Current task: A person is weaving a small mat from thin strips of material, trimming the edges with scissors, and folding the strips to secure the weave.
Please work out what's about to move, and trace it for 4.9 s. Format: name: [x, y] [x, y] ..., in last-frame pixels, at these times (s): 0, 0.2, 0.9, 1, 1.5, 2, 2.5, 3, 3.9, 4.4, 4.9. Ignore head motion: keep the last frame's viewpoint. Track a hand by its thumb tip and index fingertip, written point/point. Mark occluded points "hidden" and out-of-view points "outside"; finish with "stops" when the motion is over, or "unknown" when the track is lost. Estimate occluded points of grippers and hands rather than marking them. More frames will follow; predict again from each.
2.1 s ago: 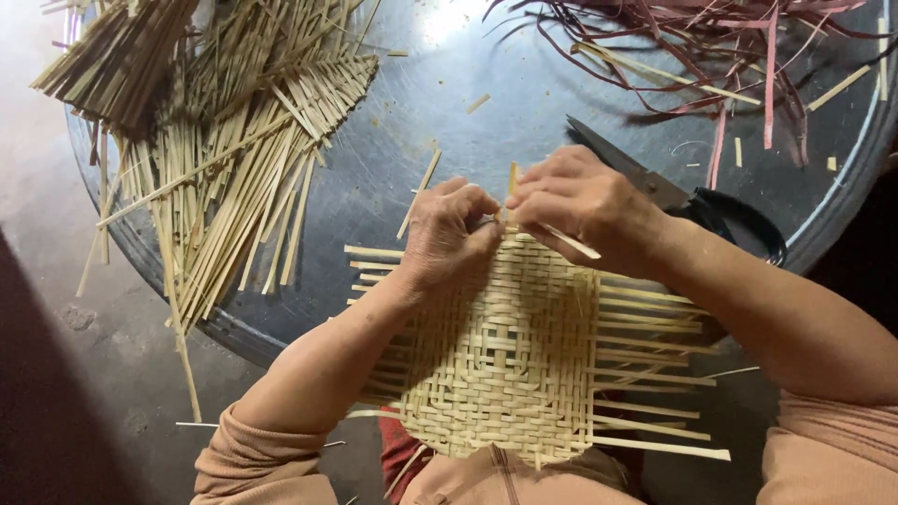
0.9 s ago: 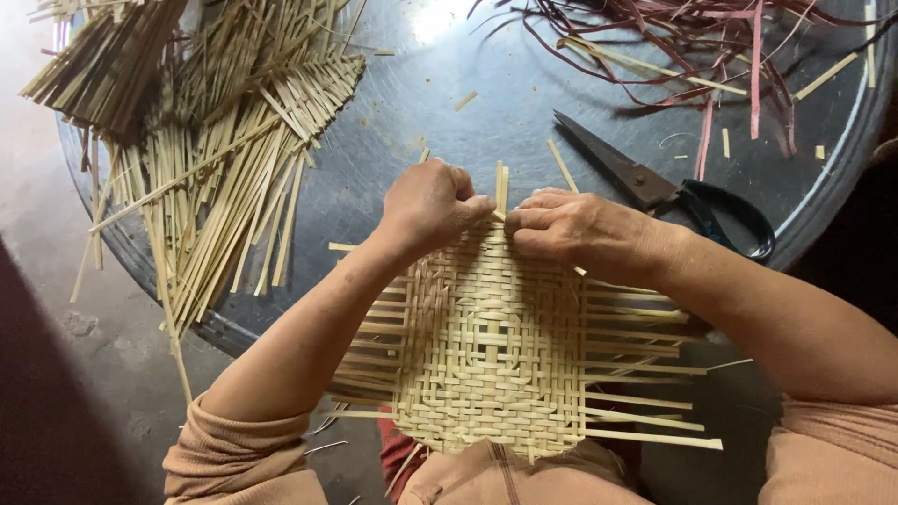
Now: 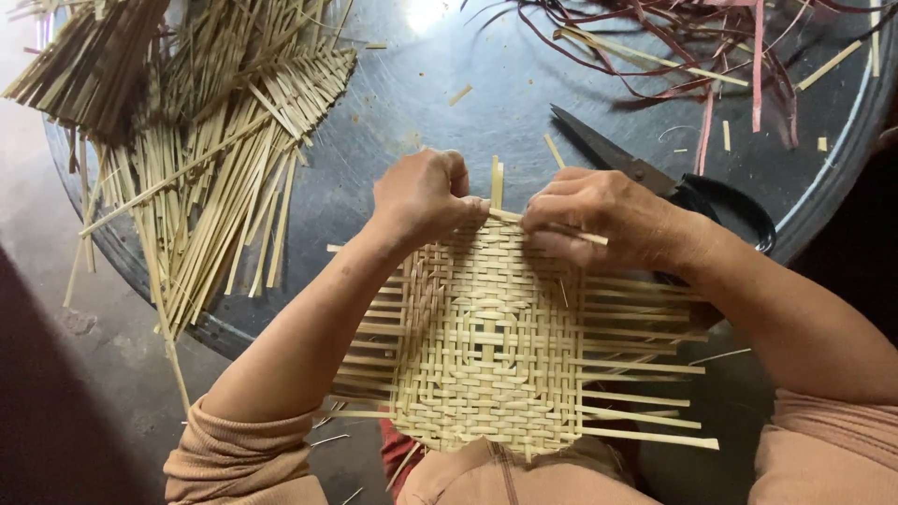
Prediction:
small woven bamboo mat: [487, 334] [487, 344] [499, 376] [497, 389] [446, 366] [428, 221] [467, 212] [463, 208] [461, 210] [460, 204] [458, 213]
left hand: [481, 208]/[462, 203] [486, 205]/[487, 207] [492, 241]/[486, 257] [494, 261]/[495, 264] [408, 265]/[417, 267] [504, 282]/[503, 266] [570, 301]/[565, 287] [545, 312]/[557, 284] [542, 314]/[566, 287] [540, 304]/[553, 286] [530, 261]/[508, 219]
right hand: [535, 243]/[529, 238] [535, 227]/[527, 229] [565, 286]/[548, 278] [577, 287]/[555, 282] [645, 290]/[629, 245] [622, 235]/[597, 180] [583, 250]/[590, 243] [577, 236]/[582, 245] [559, 273]/[562, 274] [570, 282]/[551, 273] [554, 291]/[555, 278]

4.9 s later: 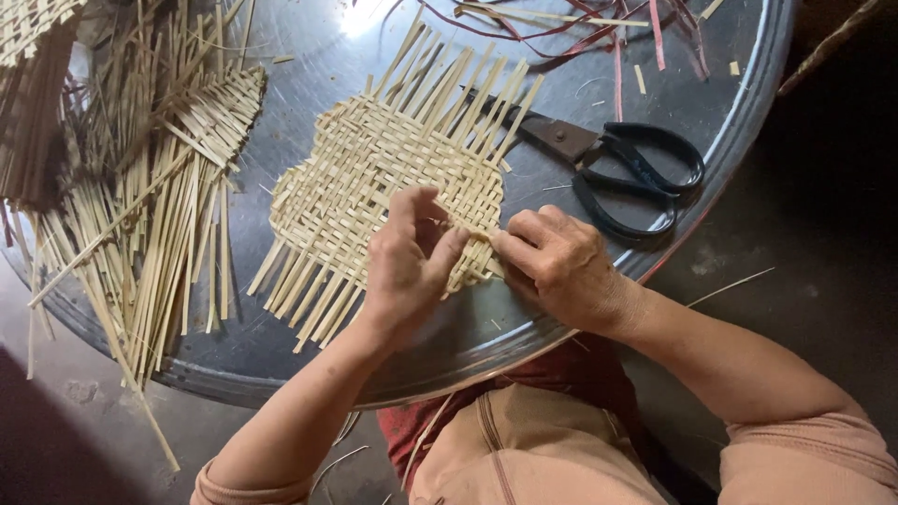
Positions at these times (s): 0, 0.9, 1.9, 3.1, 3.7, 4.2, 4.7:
left hand: [465, 232]/[437, 195] [458, 224]/[452, 196] [465, 219]/[454, 179] [486, 252]/[495, 262] [481, 228]/[463, 211] [493, 262]/[498, 257] [482, 248]/[476, 249]
right hand: [497, 256]/[494, 244] [489, 261]/[504, 254] [499, 238]/[496, 232] [487, 234]/[499, 249] [500, 256]/[490, 260] [491, 247]/[486, 251] [493, 255]/[490, 262]

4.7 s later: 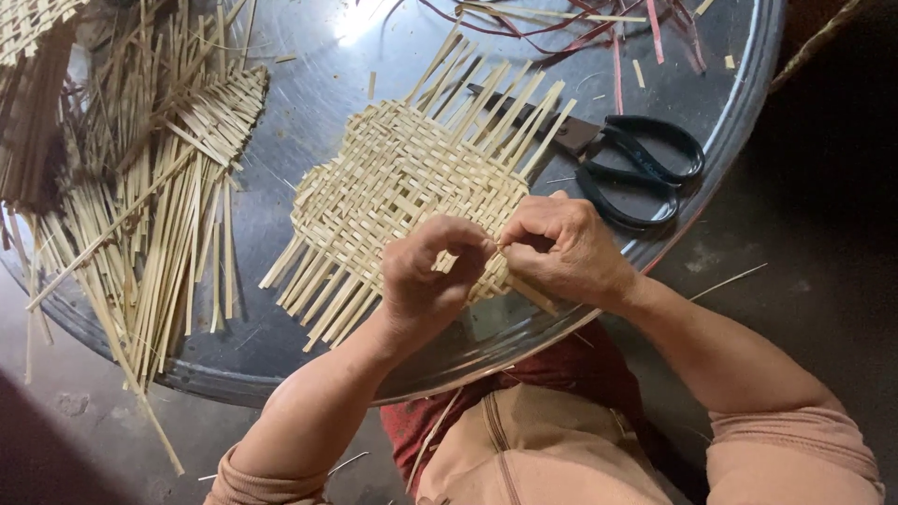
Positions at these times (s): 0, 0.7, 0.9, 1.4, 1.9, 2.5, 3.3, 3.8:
small woven bamboo mat: [406, 201] [404, 205] [402, 208] [395, 209] [364, 242] [372, 264] [344, 343] [391, 309]
left hand: [492, 245]/[487, 245] [489, 257]/[482, 260] [513, 331]/[509, 351] [471, 327]/[488, 300] [458, 300]/[438, 277] [441, 187]/[422, 225] [381, 177]/[385, 207] [445, 201]/[429, 222]
right hand: [501, 251]/[499, 258] [503, 247]/[507, 262] [504, 240]/[509, 255] [506, 246]/[506, 255] [501, 260]/[481, 232] [580, 239]/[577, 213] [482, 175]/[490, 189] [483, 191]/[486, 201]

